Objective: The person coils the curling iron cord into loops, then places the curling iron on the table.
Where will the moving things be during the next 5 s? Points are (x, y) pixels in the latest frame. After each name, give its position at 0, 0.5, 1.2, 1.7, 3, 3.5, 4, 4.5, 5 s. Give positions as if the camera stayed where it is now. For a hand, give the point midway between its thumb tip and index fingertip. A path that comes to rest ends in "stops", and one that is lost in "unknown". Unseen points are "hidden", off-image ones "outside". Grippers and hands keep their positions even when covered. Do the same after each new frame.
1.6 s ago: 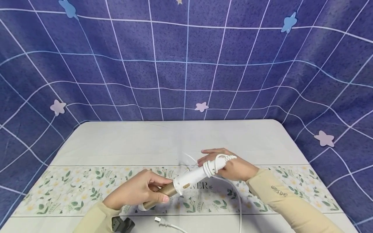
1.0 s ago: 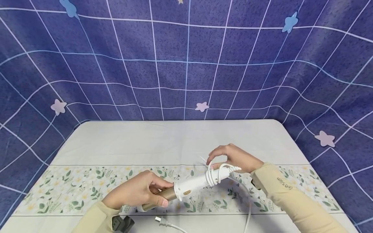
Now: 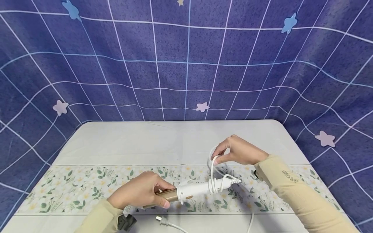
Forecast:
white and gold curling iron with cord: (191, 190) (192, 188) (190, 180) (188, 171) (184, 161) (189, 162) (190, 165) (190, 169) (189, 170)
left hand: (170, 199) (171, 196) (170, 190) (172, 185) (171, 174) (173, 176) (173, 180) (173, 185) (174, 187)
right hand: (209, 162) (205, 156) (204, 150) (201, 152) (210, 160) (210, 161) (207, 163) (207, 162) (207, 158)

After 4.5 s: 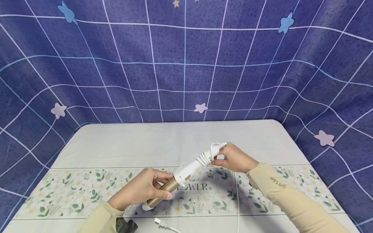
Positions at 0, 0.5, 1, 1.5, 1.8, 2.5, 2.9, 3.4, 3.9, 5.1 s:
white and gold curling iron with cord: (188, 171) (187, 171) (184, 173) (184, 169) (183, 167) (188, 169) (189, 179) (190, 188) (191, 190) (188, 181)
left hand: (171, 187) (171, 190) (169, 196) (172, 189) (171, 188) (176, 190) (175, 196) (173, 201) (174, 204) (172, 197)
right hand: (205, 163) (205, 159) (206, 159) (204, 159) (209, 151) (207, 167) (208, 167) (206, 160) (200, 159) (191, 157)

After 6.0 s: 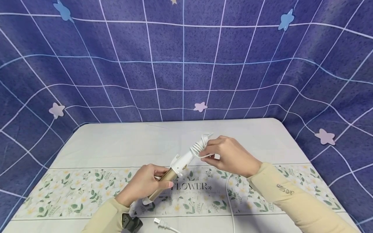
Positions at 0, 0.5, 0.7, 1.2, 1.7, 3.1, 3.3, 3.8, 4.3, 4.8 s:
white and gold curling iron with cord: (182, 163) (182, 161) (181, 161) (180, 161) (180, 164) (191, 194) (191, 194) (189, 185) (186, 170) (183, 161)
left hand: (170, 178) (169, 177) (168, 178) (166, 179) (167, 182) (171, 205) (172, 205) (172, 197) (171, 184) (170, 175)
right hand: (198, 159) (201, 160) (202, 159) (198, 156) (198, 157) (204, 166) (201, 165) (197, 159) (198, 161) (202, 165)

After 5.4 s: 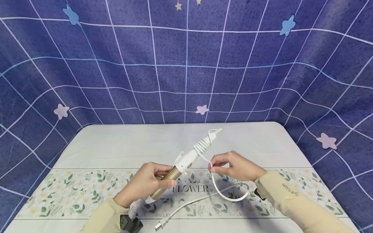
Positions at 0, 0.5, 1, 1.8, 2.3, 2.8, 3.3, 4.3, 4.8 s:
white and gold curling iron with cord: (186, 161) (189, 163) (191, 173) (192, 190) (194, 198) (194, 188) (193, 186) (188, 165) (188, 159)
left hand: (173, 176) (174, 179) (176, 186) (174, 198) (174, 202) (175, 196) (174, 192) (174, 176) (175, 174)
right hand: (207, 171) (204, 167) (202, 168) (206, 173) (205, 177) (202, 171) (202, 172) (203, 163) (202, 159)

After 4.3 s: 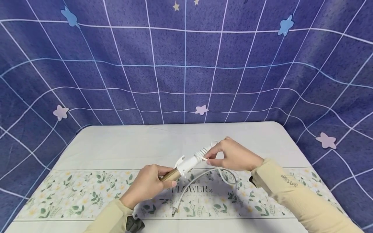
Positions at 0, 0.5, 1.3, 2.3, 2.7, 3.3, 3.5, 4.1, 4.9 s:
white and gold curling iron with cord: (187, 166) (187, 160) (188, 156) (193, 179) (193, 183) (192, 189) (194, 192) (195, 200) (191, 184)
left hand: (173, 177) (174, 174) (175, 174) (177, 191) (177, 196) (173, 199) (174, 202) (175, 206) (173, 192)
right hand: (201, 163) (201, 160) (200, 165) (204, 170) (207, 172) (207, 168) (207, 166) (206, 161) (200, 155)

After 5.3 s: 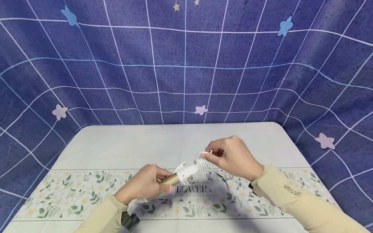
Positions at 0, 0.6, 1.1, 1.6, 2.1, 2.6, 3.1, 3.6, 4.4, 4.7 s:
white and gold curling iron with cord: (187, 172) (183, 160) (184, 156) (187, 159) (189, 163) (190, 169) (192, 181) (193, 194) (194, 193) (193, 190)
left hand: (172, 184) (170, 173) (170, 170) (173, 174) (175, 176) (176, 180) (174, 190) (174, 200) (175, 199) (173, 196)
right hand: (199, 156) (200, 164) (203, 166) (204, 169) (203, 176) (204, 176) (207, 171) (206, 169) (205, 156) (202, 156)

